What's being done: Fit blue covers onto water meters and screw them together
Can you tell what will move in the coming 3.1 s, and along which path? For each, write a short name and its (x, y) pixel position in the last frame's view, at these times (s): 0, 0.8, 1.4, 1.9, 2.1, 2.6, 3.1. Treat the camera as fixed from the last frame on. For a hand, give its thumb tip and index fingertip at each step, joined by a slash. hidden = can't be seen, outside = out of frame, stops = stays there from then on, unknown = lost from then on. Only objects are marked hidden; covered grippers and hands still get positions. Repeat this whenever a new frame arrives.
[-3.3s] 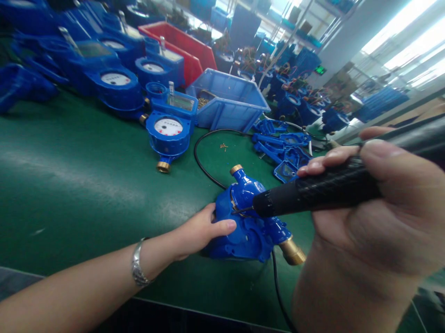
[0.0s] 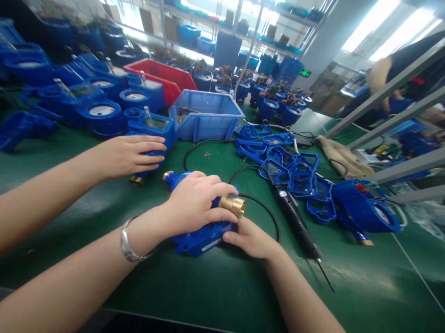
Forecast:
blue water meter with brass fittings: (200, 220) (221, 221) (224, 225) (231, 232) (238, 235) (252, 235) (232, 240)
left hand: (237, 213)/(234, 195) (205, 223)/(209, 203) (222, 238)/(225, 211) (227, 243)/(228, 198) (189, 206)/(191, 190) (191, 223)/(192, 217) (211, 252)/(231, 243)
right hand: (222, 236)/(212, 212) (242, 200)/(232, 196) (244, 197)/(233, 196) (254, 216)/(244, 208) (265, 217)/(250, 209) (277, 209)/(260, 209) (256, 197)/(239, 215)

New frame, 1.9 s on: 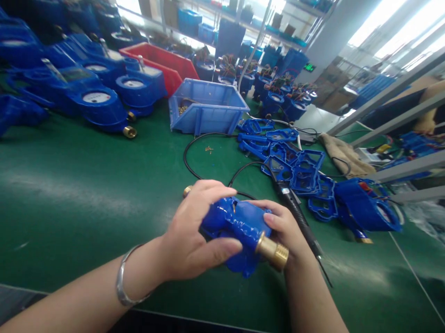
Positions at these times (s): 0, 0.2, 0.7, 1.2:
blue water meter with brass fittings: (238, 231) (242, 233) (257, 233) (238, 239)
left hand: (236, 244)/(237, 196) (194, 204)/(197, 187) (197, 221)/(198, 215) (216, 251)/(237, 242)
right hand: (261, 215)/(249, 205) (272, 216)/(255, 207) (284, 208)/(266, 207) (265, 195)/(245, 213)

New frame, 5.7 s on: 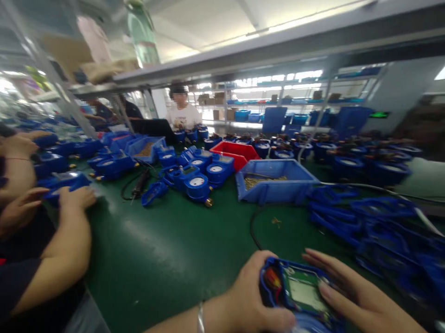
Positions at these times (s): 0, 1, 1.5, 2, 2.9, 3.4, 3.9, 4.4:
blue water meter with brass fittings: (299, 301) outside outside outside stops
left hand: outside/(280, 263) (295, 324)/(275, 263) (296, 319)/(273, 263) (264, 283)/(262, 247) unknown

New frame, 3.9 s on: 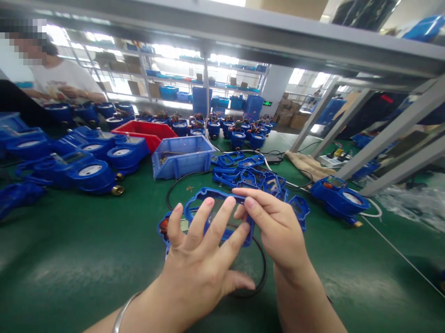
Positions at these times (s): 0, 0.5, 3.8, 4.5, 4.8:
blue cover with clear window: (219, 216) (224, 209) hidden hidden (121, 214)
blue water meter with brass fittings: (339, 199) (339, 199) hidden (37, 192) (37, 192)
left hand: (250, 280)/(247, 228) (233, 264)/(225, 227) outside outside (126, 198)/(125, 198)

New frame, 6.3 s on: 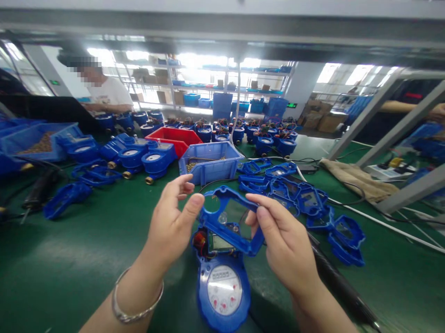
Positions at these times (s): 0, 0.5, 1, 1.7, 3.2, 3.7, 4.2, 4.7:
blue cover with clear window: (231, 219) (224, 238) (228, 238) (233, 218) (229, 219) (227, 220) (222, 228) (216, 235)
left hand: (194, 190)/(195, 185) (202, 187)/(229, 208) (220, 204)/(222, 207) (214, 203)/(213, 189) (201, 232)/(211, 228) (198, 231)/(212, 228) (194, 231)/(209, 227) (189, 225)/(207, 230)
right hand: (257, 208)/(244, 199) (250, 209)/(241, 211) (252, 211)/(241, 211) (264, 202)/(256, 197) (235, 239)/(232, 204) (231, 239)/(230, 206) (227, 247)/(223, 210) (226, 254)/(213, 221)

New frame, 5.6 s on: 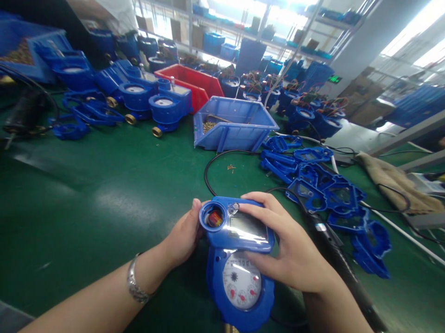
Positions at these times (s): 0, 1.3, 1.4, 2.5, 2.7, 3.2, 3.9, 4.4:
blue water meter with brass fittings: (239, 265) (238, 265) (238, 266) (234, 262) (232, 264) (238, 271) (225, 245) (232, 245)
blue cover with clear window: (238, 225) (238, 223) (238, 224) (237, 223) (237, 228) outside hidden hidden
left hand: (202, 196)/(227, 209) (233, 232)/(226, 206) (237, 233)/(225, 207) (236, 233)/(229, 205) (238, 246)/(239, 217) (208, 274)/(225, 242) (220, 240)/(229, 243) (227, 242)/(229, 234)
right hand: (247, 247)/(235, 207) (248, 250)/(234, 209) (246, 250)/(233, 209) (254, 192)/(240, 210) (251, 210)/(238, 215) (273, 309)/(271, 253) (239, 319)/(239, 281) (246, 259)/(240, 251)

